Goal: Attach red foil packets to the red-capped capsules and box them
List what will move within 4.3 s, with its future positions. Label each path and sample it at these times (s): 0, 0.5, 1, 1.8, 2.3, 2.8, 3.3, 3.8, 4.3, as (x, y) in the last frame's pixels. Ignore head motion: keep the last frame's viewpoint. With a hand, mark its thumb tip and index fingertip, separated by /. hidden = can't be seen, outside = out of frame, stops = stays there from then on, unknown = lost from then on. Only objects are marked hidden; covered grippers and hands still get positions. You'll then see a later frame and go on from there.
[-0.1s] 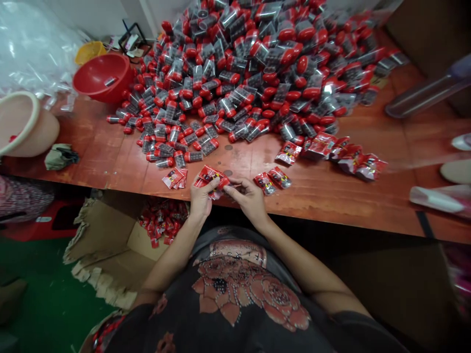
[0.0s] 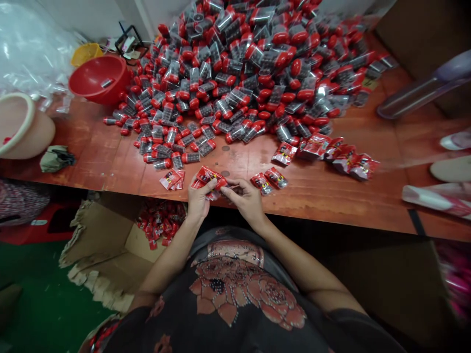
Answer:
left hand: (218, 179)/(210, 176) (222, 181)/(213, 171) (223, 181)/(216, 172) (215, 176)/(214, 175) (216, 177)/(212, 175) (219, 175)/(217, 175) (221, 177)/(216, 176) (223, 179)/(217, 177) (229, 185)/(221, 179)
right hand: (224, 189)/(223, 181) (226, 192)/(224, 185) (228, 191)/(224, 184) (226, 197)/(222, 185) (228, 194)/(224, 181) (230, 193)/(227, 180) (232, 192)/(228, 179) (235, 189)/(232, 178) (233, 188)/(232, 178)

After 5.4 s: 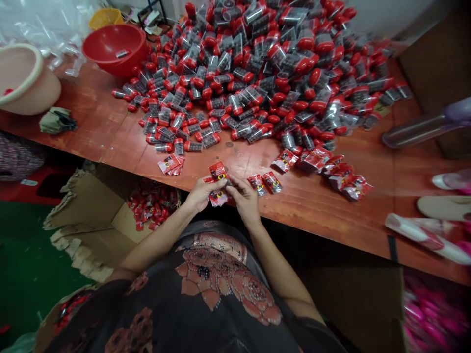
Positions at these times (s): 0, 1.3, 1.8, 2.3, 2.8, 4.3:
stack of red foil packets: (216, 192) (205, 179) (180, 171) (189, 172) (198, 176) (197, 173)
red-capped capsule: (222, 176) (270, 180) stops
red-capped capsule: (193, 146) (193, 146) (191, 147) (214, 173) (219, 178) (222, 178)
left hand: (229, 182)/(226, 180) (212, 178)/(210, 169) (184, 166)/(181, 165) (193, 166)/(189, 166) (207, 166)/(204, 167) (218, 175)/(213, 172)
right hand: (228, 187)/(227, 175) (217, 178)/(218, 172) (197, 153)/(193, 146) (218, 176)/(217, 167) (223, 186)/(223, 172) (226, 185)/(225, 173)

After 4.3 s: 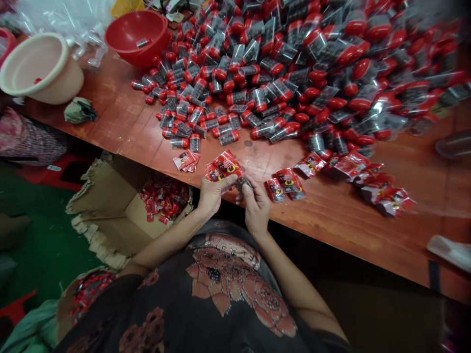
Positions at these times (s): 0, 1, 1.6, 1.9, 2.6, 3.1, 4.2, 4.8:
stack of red foil packets: (215, 173) (220, 175) (221, 176) (224, 177) (228, 178) (201, 165) (212, 171) (211, 171)
red-capped capsule: (240, 179) (240, 175) (240, 175) (241, 177) (278, 184) stops
red-capped capsule: (229, 137) (229, 137) (229, 137) (229, 137) (229, 137) (227, 137) (236, 172) (235, 176)
left hand: (238, 176)/(231, 172) (240, 178)/(236, 173) (244, 181)/(240, 177) (245, 183)/(241, 175) (239, 177)/(234, 176) (207, 156)/(201, 157) (214, 158)/(212, 159) (215, 157)/(212, 159)
right hand: (245, 188)/(244, 175) (247, 186)/(251, 168) (244, 186)/(249, 168) (242, 189)/(246, 175) (250, 185)/(253, 173) (223, 141)/(227, 133) (234, 178)/(237, 164) (232, 180)/(235, 166)

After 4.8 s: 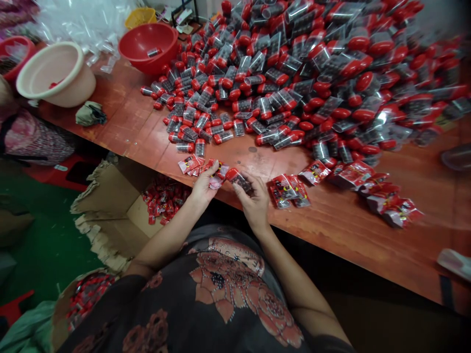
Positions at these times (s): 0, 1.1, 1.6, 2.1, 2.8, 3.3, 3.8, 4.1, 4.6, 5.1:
stack of red foil packets: (216, 176) (217, 171) (219, 172) (223, 173) (218, 172) (223, 174) (226, 180) (224, 177) (227, 187) (227, 184)
red-capped capsule: (240, 180) (241, 180) (240, 178) (235, 172) (237, 179) (241, 176) (240, 178) (243, 184) (256, 185) (263, 186)
left hand: (220, 161)/(217, 164) (234, 171)/(226, 166) (239, 180)/(234, 173) (243, 181)/(237, 173) (237, 176)/(232, 171) (242, 179)/(238, 174) (244, 183)/(241, 179) (240, 183)/(237, 177) (238, 187)/(239, 181) (236, 182)/(232, 178)
right hand: (237, 185)/(240, 171) (239, 186)/(243, 173) (240, 187)/(244, 175) (240, 187)/(245, 175) (241, 190)/(244, 175) (242, 189)/(246, 178) (245, 187)/(250, 173) (240, 194)/(246, 172) (259, 193)/(263, 181) (246, 191)/(251, 177)

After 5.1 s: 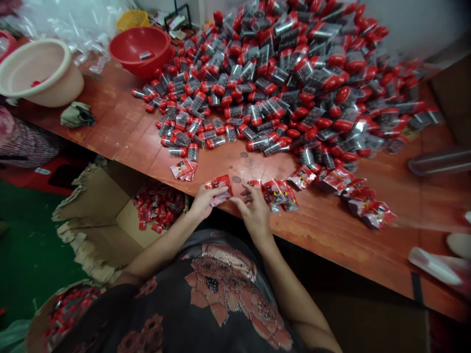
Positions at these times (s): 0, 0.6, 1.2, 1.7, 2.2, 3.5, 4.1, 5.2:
stack of red foil packets: (219, 189) (192, 176) (197, 178) (203, 179) (201, 178) (199, 177) (202, 179) (207, 182)
red-capped capsule: (216, 141) (211, 143) (216, 176) (222, 180) (220, 179) (215, 186) (216, 188) (224, 178)
left hand: (228, 188)/(224, 183) (198, 167)/(193, 166) (200, 167)/(196, 166) (204, 167)/(201, 167) (205, 169)/(200, 167) (213, 174)/(206, 163) (222, 182)/(216, 174) (224, 182)/(218, 174)
right hand: (237, 196)/(242, 183) (221, 148)/(213, 141) (229, 180)/(227, 170) (233, 184)/(231, 174) (233, 183)/(231, 174) (227, 196)/(226, 183) (228, 192)/(228, 184) (231, 190)/(231, 185)

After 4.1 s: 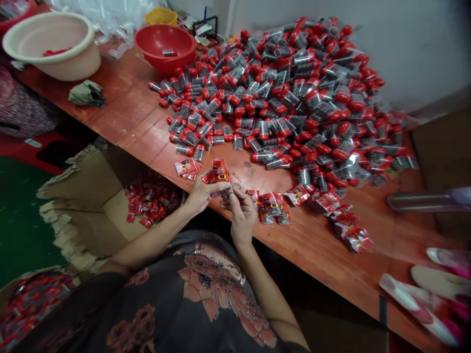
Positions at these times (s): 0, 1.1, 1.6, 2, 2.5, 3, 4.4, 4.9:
stack of red foil packets: (210, 178) (213, 182) (219, 186) (222, 177) (218, 179) (215, 201) (209, 200) (220, 197)
red-capped capsule: (224, 189) (230, 181) (243, 180) (234, 197) (231, 196) (224, 219) (225, 216) (232, 207)
left hand: (229, 185)/(224, 176) (231, 185)/(225, 177) (230, 181)/(225, 177) (234, 183)/(229, 182) (232, 189)/(228, 183) (228, 210)/(225, 205) (224, 212)/(218, 204) (234, 209)/(229, 200)
right hand: (233, 196)/(233, 188) (235, 194)/(234, 189) (239, 192)/(239, 183) (243, 192)/(227, 194) (238, 197)/(235, 187) (236, 219)/(231, 211) (228, 229)/(227, 217) (233, 217)/(235, 208)

